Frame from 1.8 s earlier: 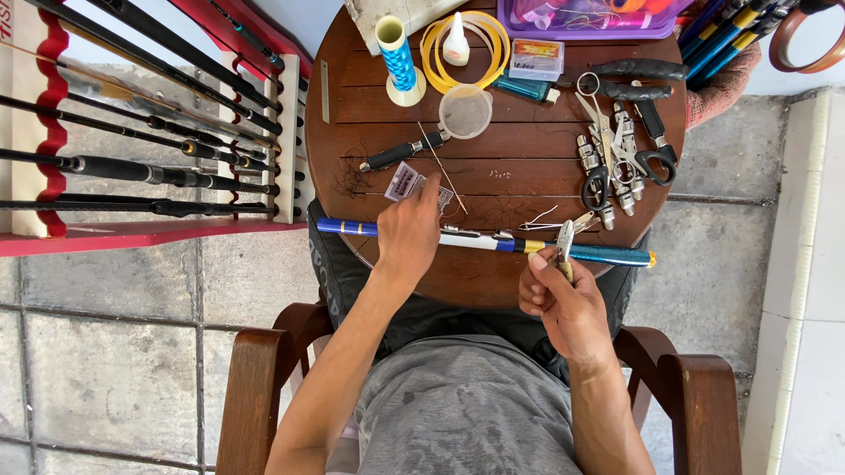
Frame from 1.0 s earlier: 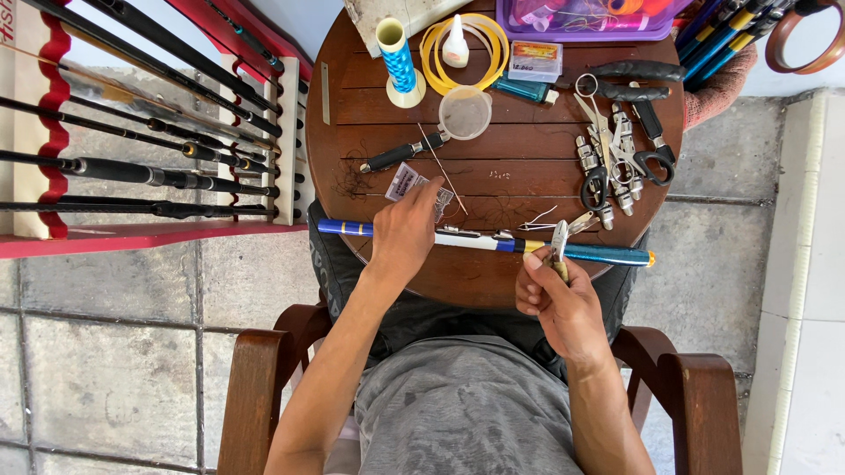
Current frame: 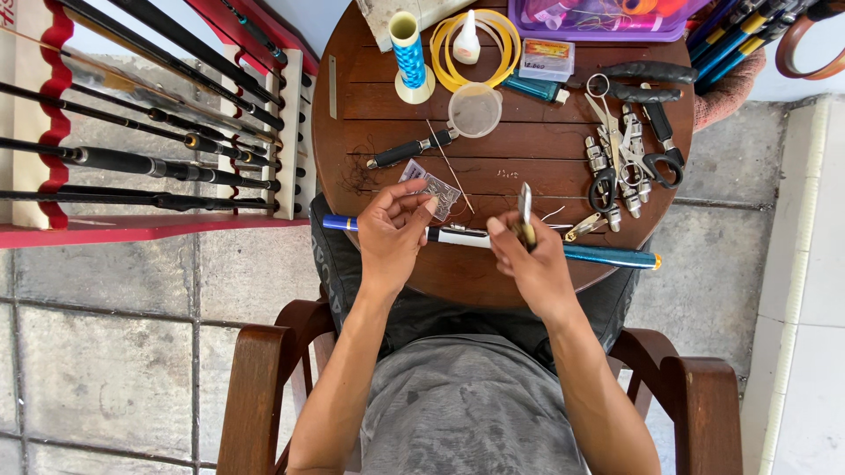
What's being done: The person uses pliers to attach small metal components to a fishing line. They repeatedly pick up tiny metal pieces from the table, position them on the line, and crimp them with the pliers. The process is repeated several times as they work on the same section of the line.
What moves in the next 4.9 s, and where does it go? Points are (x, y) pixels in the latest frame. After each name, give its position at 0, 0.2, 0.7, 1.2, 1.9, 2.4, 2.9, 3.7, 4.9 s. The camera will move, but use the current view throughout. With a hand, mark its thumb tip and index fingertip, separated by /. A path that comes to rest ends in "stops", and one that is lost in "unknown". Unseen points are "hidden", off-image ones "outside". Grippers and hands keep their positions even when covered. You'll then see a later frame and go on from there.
small pliers with yellow and black handles: (526, 224) (494, 191) (476, 181) (487, 182) (490, 205) (479, 256) (474, 264) (472, 266) (483, 272)
tiny metal fishing piece: (434, 198) (435, 197) (436, 191) (439, 192) (440, 209) (443, 226) (454, 231) (454, 233) (463, 239)
left hand: (435, 203)/(424, 182) (436, 203)/(424, 182) (433, 203)/(424, 177) (430, 204)/(423, 182) (434, 219)/(431, 201) (442, 234)/(427, 213) (451, 239)/(436, 214) (448, 244)/(435, 213) (452, 247)/(442, 223)
right hand: (494, 225)/(494, 233) (462, 195)/(459, 190) (436, 189)/(440, 179) (448, 189)/(454, 182) (445, 206)/(452, 198) (456, 248)/(438, 247) (452, 251)/(438, 253) (455, 258)/(439, 259) (467, 260)/(462, 278)

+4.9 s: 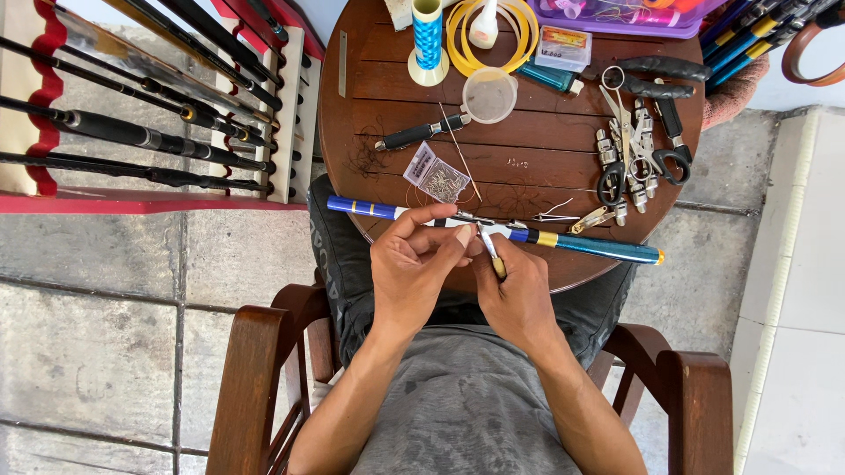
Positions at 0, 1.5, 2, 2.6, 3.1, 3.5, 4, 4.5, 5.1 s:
small pliers with yellow and black handles: (495, 261) (495, 262) (495, 262) (495, 263) (497, 262) (490, 265) (472, 250) (462, 240) (463, 217)
tiny metal fishing piece: (477, 227) (477, 228) (478, 228) (476, 229) (477, 226) (481, 224) (465, 210) (454, 201) (453, 180)
left hand: (468, 234)/(457, 209) (471, 237)/(455, 208) (472, 237)/(455, 208) (470, 238)/(454, 209) (468, 236)/(455, 209) (480, 232)/(474, 219) (463, 215)/(464, 212) (456, 207)/(456, 205) (454, 182)/(453, 185)
right hand: (479, 248)/(473, 267) (478, 249)/(472, 268) (477, 246)/(473, 268) (478, 247)/(478, 274) (474, 244)/(474, 274) (456, 260)/(465, 288) (440, 250)/(459, 276) (427, 246)/(451, 263) (436, 218)/(445, 237)

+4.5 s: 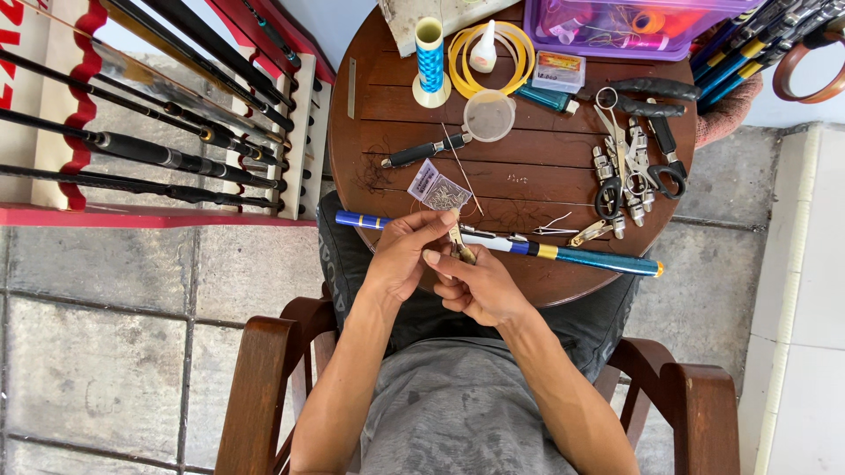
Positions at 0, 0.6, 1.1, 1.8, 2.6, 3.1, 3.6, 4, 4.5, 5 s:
small pliers with yellow and black handles: (462, 251) (463, 229) (460, 224) (462, 223) (479, 231) (573, 236) (570, 240) (568, 242) (560, 241) (557, 243)
tiny metal fishing piece: (454, 214) (454, 194) (452, 190) (452, 187) (456, 184) hidden hidden hidden hidden hidden
left hand: (457, 219)/(456, 218) (454, 196)/(454, 199) (448, 195)/(454, 196) (448, 192)/(456, 195) (453, 190)/(461, 188) (495, 196)/(500, 186) (485, 207)/(500, 178) (488, 196)/(502, 178) (437, 205)/(442, 179) (436, 206)/(445, 178)
right hand: (428, 257)/(452, 273) (437, 230)/(446, 248) (440, 224)/(443, 246) (442, 218)/(446, 244) (463, 226)/(453, 239) (558, 231)/(533, 233) (554, 236)/(530, 239) (553, 236)/(528, 239) (545, 237)/(523, 241) (540, 240)/(518, 244)

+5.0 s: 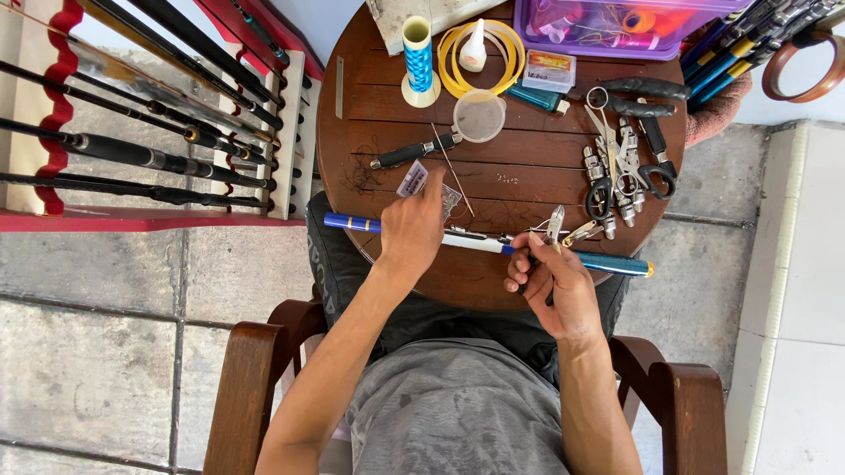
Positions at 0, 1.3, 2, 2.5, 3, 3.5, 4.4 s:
small pliers with yellow and black handles: (552, 243) (511, 230) (491, 245) (507, 216) (507, 220) (501, 250) (473, 272)
tiny metal fishing piece: hidden (451, 204) (455, 215) (461, 226) (460, 234) stops
left hand: (429, 206)/(439, 177) (443, 212)/(438, 192) (450, 218)/(436, 208) (457, 232)/(448, 208) (453, 238)/(449, 216) (455, 242)/(439, 222) (456, 248)/(440, 229)
right hand: (535, 240)/(513, 244) (468, 222)/(477, 211) (463, 225)/(466, 215) (468, 231)/(479, 205) (471, 236)/(479, 211) (472, 251)/(464, 248) (452, 265)/(443, 272)

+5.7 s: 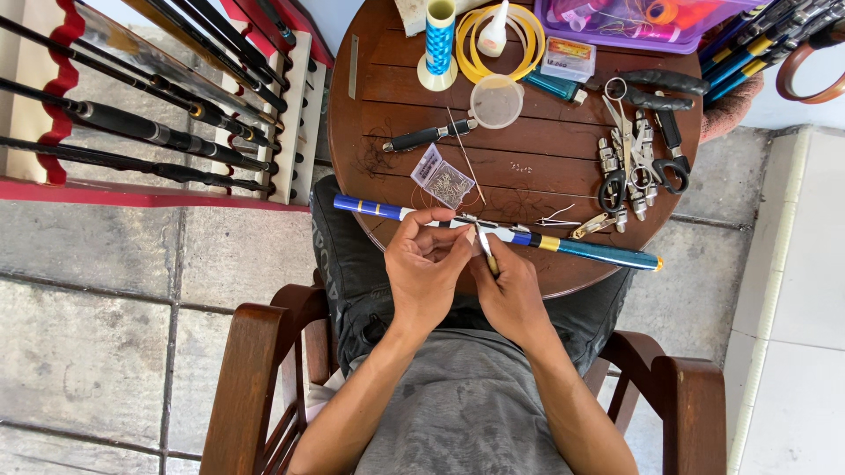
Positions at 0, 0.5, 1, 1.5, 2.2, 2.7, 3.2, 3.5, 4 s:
small pliers with yellow and black handles: (490, 259) (493, 258) (490, 255) (467, 225) (460, 216) stops
tiny metal fishing piece: (475, 227) (477, 226) (475, 219) (463, 188) (453, 180) stops
left hand: (471, 234)/(454, 215) (472, 235)/(456, 216) (472, 225)/(453, 209) (460, 193)/(457, 192) (457, 186)/(453, 188) (455, 181)/(455, 182) (455, 181)/(456, 179) (453, 181)/(456, 181) (448, 180)/(454, 184)
right hand: (476, 256)/(468, 264) (479, 247)/(474, 264) (463, 243)/(471, 267) (440, 229)/(462, 246) (428, 232)/(453, 235) (434, 220)/(447, 225) (436, 216)/(450, 228) stops

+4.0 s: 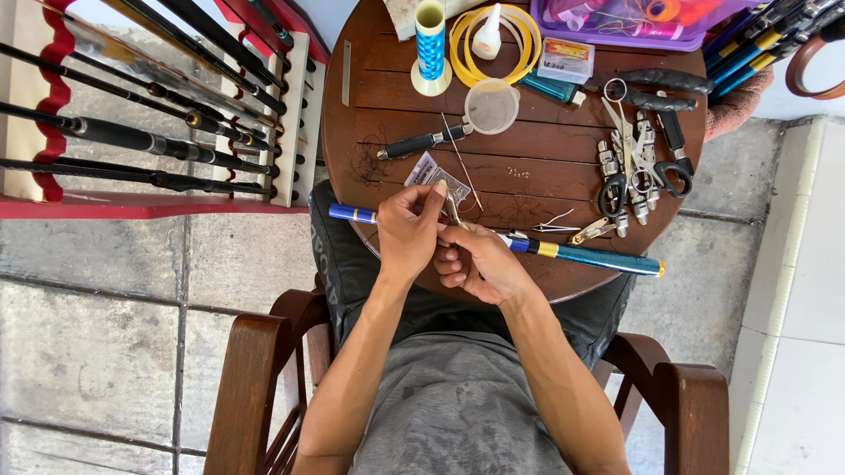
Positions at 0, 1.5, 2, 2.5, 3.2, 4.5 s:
small pliers with yellow and black handles: (458, 223) (455, 230) (475, 235) (578, 247) (581, 246) (572, 247)
left hand: (441, 189)/(447, 192) (433, 200)/(433, 192) (435, 195)/(442, 195) (515, 178)/(511, 182) (507, 191)/(518, 180) (472, 231)/(477, 221)
right hand: (435, 227)/(445, 239) (442, 218)/(420, 230) (462, 228)/(431, 234) (566, 245)/(530, 234) (570, 242)/(535, 234) (559, 243)/(529, 240)

